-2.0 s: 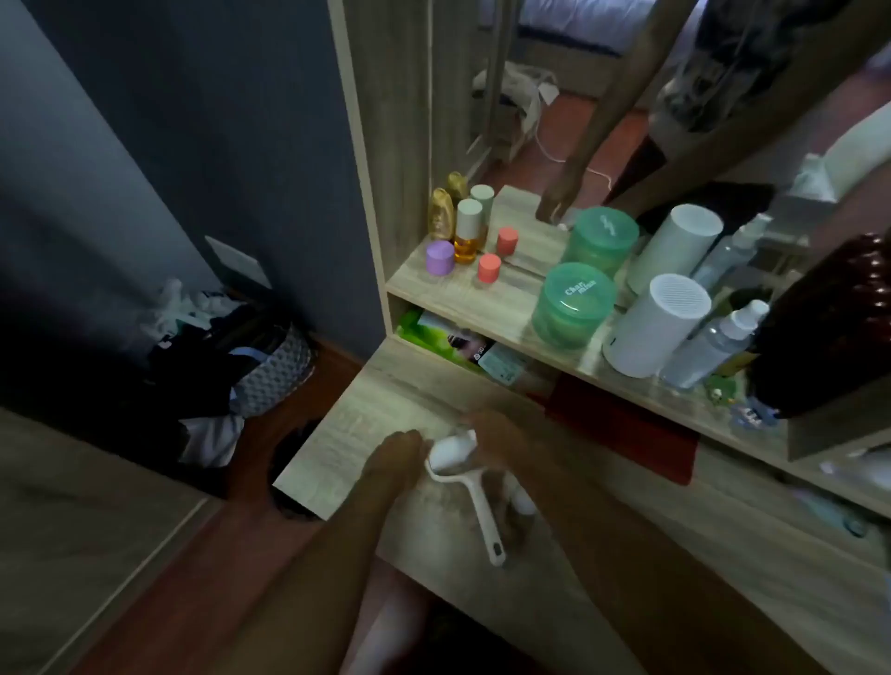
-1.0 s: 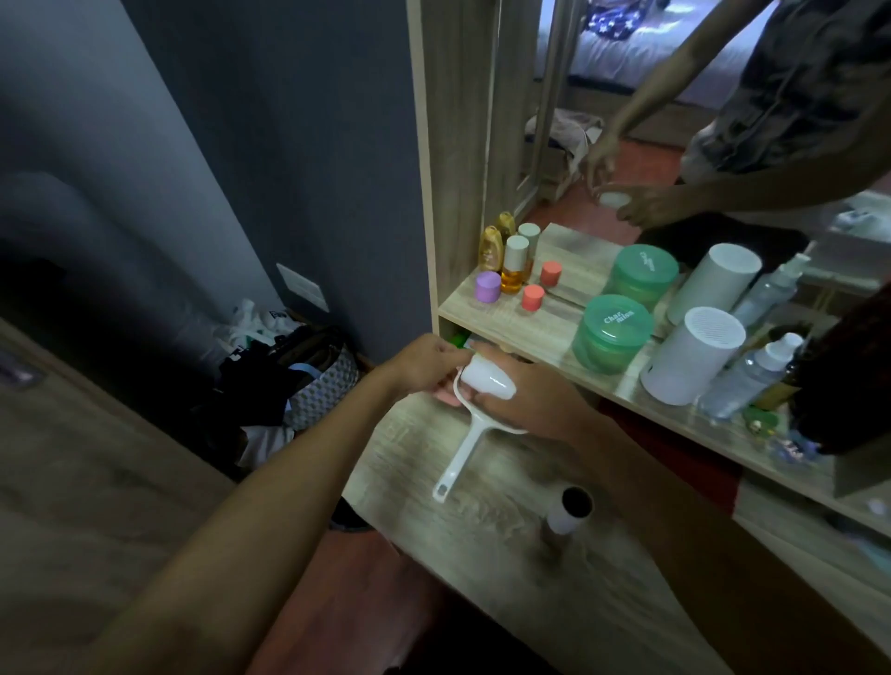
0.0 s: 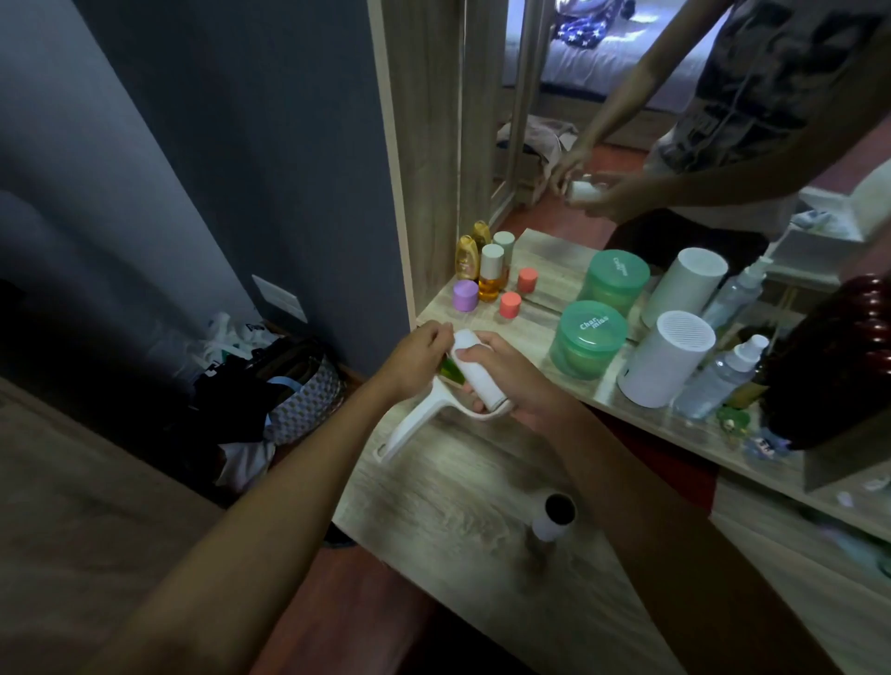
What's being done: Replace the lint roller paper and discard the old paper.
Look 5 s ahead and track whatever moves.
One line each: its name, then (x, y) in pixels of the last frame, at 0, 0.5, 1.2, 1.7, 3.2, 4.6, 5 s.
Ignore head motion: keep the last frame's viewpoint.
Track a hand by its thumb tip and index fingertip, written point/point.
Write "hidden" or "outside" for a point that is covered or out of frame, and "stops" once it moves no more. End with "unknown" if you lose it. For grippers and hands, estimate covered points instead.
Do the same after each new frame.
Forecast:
white lint roller handle: (430, 406) (429, 419) (387, 420) (467, 475) (479, 482) stops
white lint paper roll: (479, 373) (474, 381) (520, 388) (551, 414) (452, 401) (410, 427) (401, 424)
round white roller end cap: hidden hidden hidden hidden (413, 448) (408, 476) (408, 476)
left hand: (452, 330)/(445, 356) (441, 342)/(448, 363) (390, 357)/(386, 367) (426, 433)/(425, 445) (424, 433)/(432, 424) (396, 406)/(396, 411) (384, 406)/(383, 408)
right hand: (456, 351)/(461, 340) (449, 360)/(455, 359) (489, 371)/(515, 355) (549, 385)/(538, 396) (449, 390)/(470, 359) (433, 430)/(432, 419) (457, 444)/(443, 442)

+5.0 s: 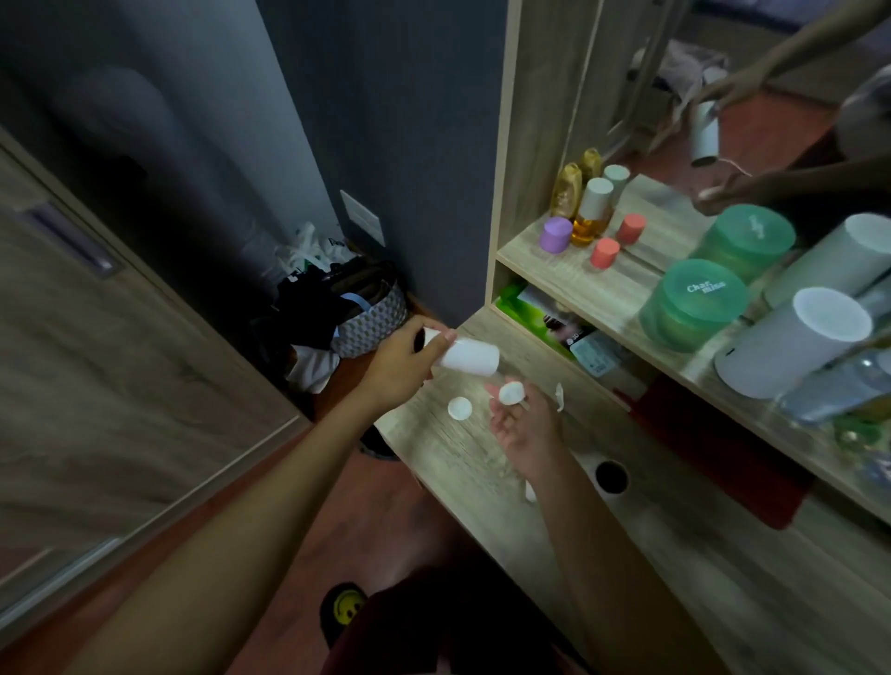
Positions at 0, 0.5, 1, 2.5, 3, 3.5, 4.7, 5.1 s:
white lint paper roll: (462, 353) (437, 372) (427, 370) hidden hidden (394, 418) (287, 389) hidden
round white roller end cap: (511, 394) (487, 439) (484, 446) hidden hidden hidden (494, 440) (494, 440)
left hand: (449, 333)/(447, 335) (425, 346)/(423, 354) (415, 345)/(414, 352) unknown
right hand: (515, 387)/(500, 383) (491, 442)/(486, 439) (491, 418)/(490, 411) (357, 414)/(380, 407) (384, 424)/(406, 415) (386, 432)/(408, 421) (406, 302)/(451, 271) (560, 449)/(599, 420)

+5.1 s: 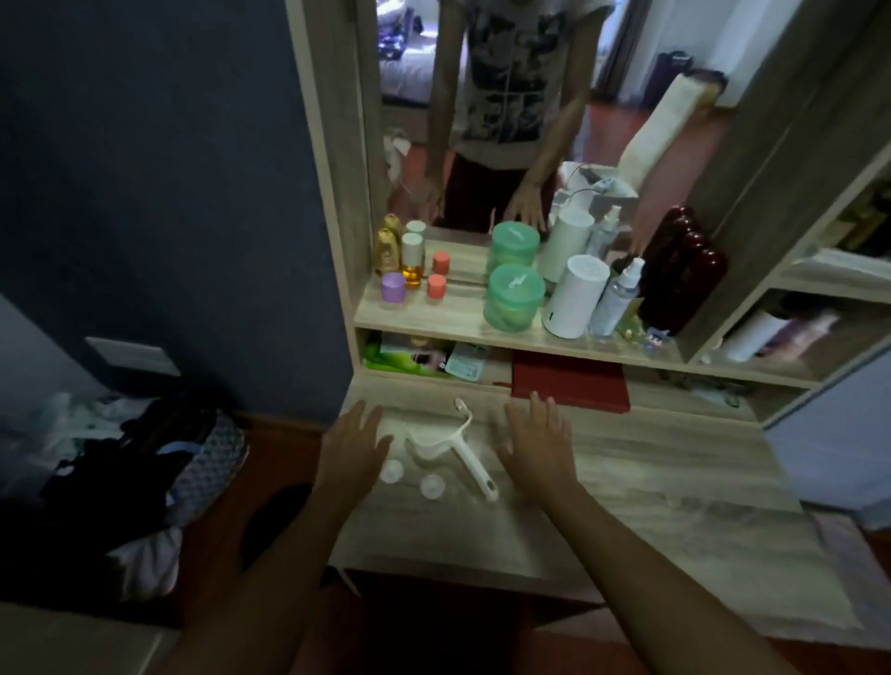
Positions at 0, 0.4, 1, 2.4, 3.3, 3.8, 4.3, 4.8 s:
white lint paper roll: (506, 449) (523, 440) (503, 402) (419, 382) (362, 427) (365, 415) (380, 394) (380, 394)
round white roller end cap: (391, 472) (396, 467) (398, 419) hidden hidden hidden hidden hidden
round white roller end cap: (433, 486) (433, 486) (433, 486) (433, 486) (422, 487) (395, 415) (373, 418) (372, 424)
left hand: (386, 457)/(375, 431) (405, 485)/(399, 454) (399, 408)/(401, 423) (350, 372)/(378, 379) (333, 417)/(351, 404) (348, 401)/(356, 405) (359, 374)/(370, 377) (356, 378)/(367, 374)
right hand: (499, 442)/(509, 404) (521, 443)/(521, 426) (503, 397)/(503, 387) (412, 382)/(419, 367) (428, 482)/(427, 480) (410, 406)/(417, 392) (394, 409)/(402, 402) (389, 411)/(401, 407)

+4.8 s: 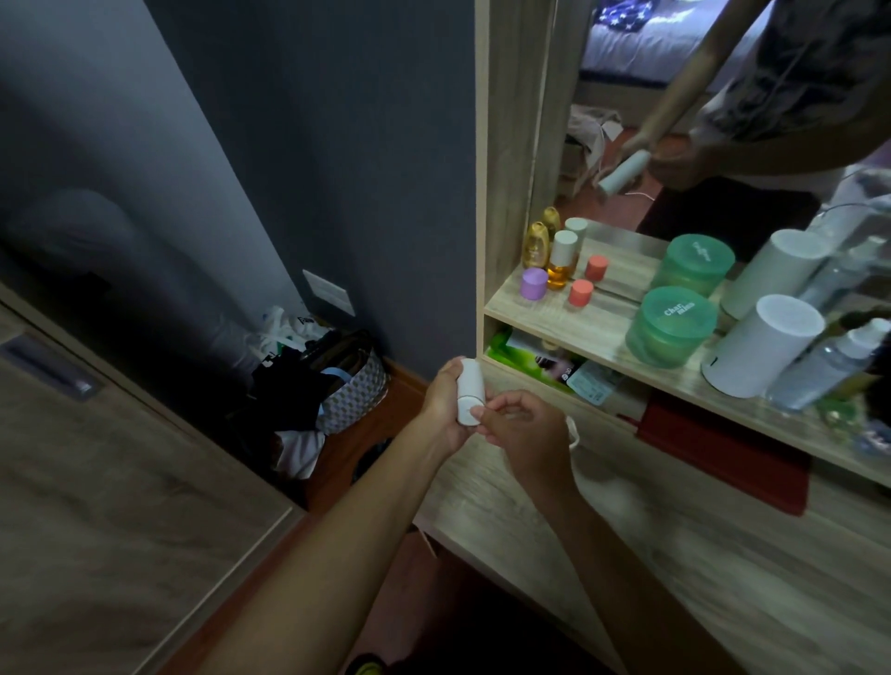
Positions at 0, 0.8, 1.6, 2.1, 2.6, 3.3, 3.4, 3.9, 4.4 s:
white lint roller handle: (571, 443) (571, 443) (561, 472) (538, 446) (549, 456) (578, 472) (578, 467) (556, 445) (575, 447)
white lint paper roll: (471, 390) (473, 377) (468, 392) (482, 385) (503, 380) (517, 406) (521, 404) (509, 392) (521, 394)
left hand: (462, 365)/(475, 365) (468, 348)/(484, 360) (460, 357)/(481, 373) (467, 344)/(497, 364) (500, 355)/(520, 340) (535, 373)/(548, 364) (543, 379)/(551, 363) (530, 370)/(540, 345) (538, 370)/(550, 341)
right hand: (476, 409)/(487, 408) (486, 389)/(488, 377) (549, 471)/(562, 463) (480, 460)/(536, 367) (480, 450)/(551, 357) (558, 372)/(541, 364) (559, 366)/(539, 361) (552, 352)/(533, 354) (576, 342)/(544, 366)

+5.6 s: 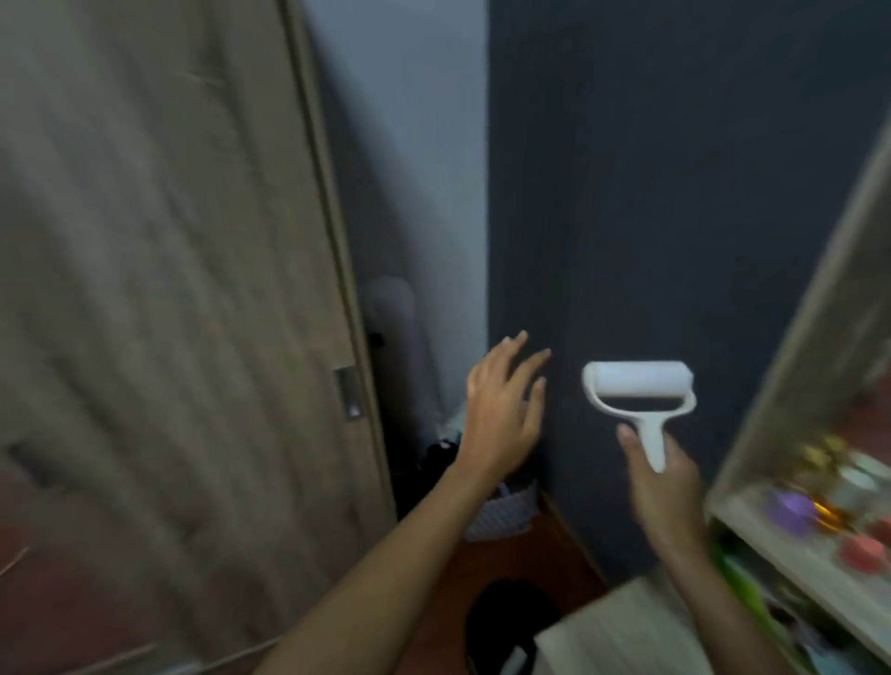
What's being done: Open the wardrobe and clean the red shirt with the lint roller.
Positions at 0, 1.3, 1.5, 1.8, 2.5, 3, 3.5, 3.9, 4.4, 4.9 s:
white lint roller handle: (649, 425) (397, 389) (394, 388) (381, 381) (266, 362) (195, 357) (165, 363) (149, 366) (138, 374) (133, 366)
white lint paper roll: (640, 379) (391, 365) (387, 363) (370, 356) (249, 337) (174, 335) (143, 340) (128, 343) (115, 352) (111, 343)
wooden sliding wardrobe door: (188, 334) (230, 323) (229, 314) (209, 313) (6, 331) outside outside outside outside outside
left hand: (537, 380)/(542, 352) (344, 384)/(331, 343) (340, 382)/(332, 343) (326, 391)/(316, 345) (188, 378)/(132, 347) (111, 355)/(23, 319) (52, 366)/outside (21, 372)/outside outside outside
right hand: (624, 429)/(625, 452) (387, 398)/(387, 412) (384, 398)/(384, 411) (372, 391)/(376, 402) (258, 374)/(268, 386) (189, 372)/(200, 379) (164, 380)/(164, 385) (147, 381)/(146, 389) (136, 389)/(132, 398) (129, 382)/(126, 392)

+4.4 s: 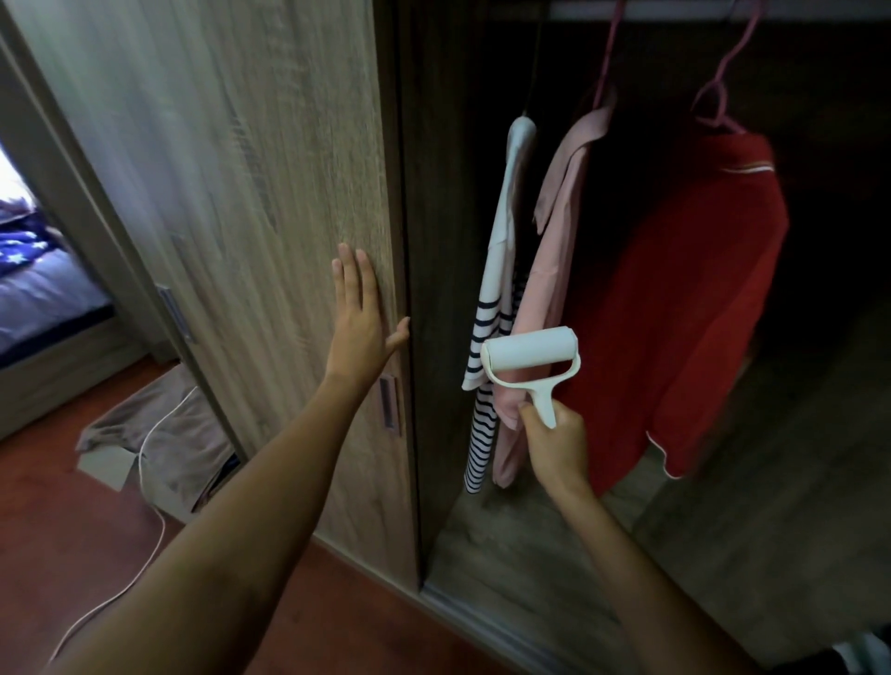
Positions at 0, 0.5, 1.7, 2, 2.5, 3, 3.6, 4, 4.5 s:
white lint roller handle: (540, 391) (545, 384) (743, 228) (632, 282) (647, 248) (595, 322) (532, 396) (536, 415) (595, 328)
white lint paper roll: (530, 348) (536, 339) (748, 179) (627, 240) (645, 200) (586, 285) (518, 367) (521, 389) (581, 300)
wooden sliding wardrobe door: (258, 278) (257, 280) (365, 102) stops
red polo shirt on hanger: (682, 306) (682, 306) (601, 330) (615, 325) (574, 305) (563, 295) (564, 286) (569, 296) (568, 306)
left hand: (414, 318)/(356, 256) (400, 315)/(351, 263) (570, 278)/(568, 292) (554, 238)/(545, 276) (533, 257)/(499, 279) (488, 271)/(452, 283) (446, 264)/(442, 262) (441, 279)/(457, 222) (487, 283)/(548, 215)
right hand: (527, 406)/(524, 424) (530, 399)/(526, 418) (737, 235)/(710, 244) (632, 287)/(608, 292) (635, 259)/(628, 267) (592, 336)/(581, 342) (535, 405)/(528, 407) (540, 422)/(537, 426) (597, 337)/(588, 344)

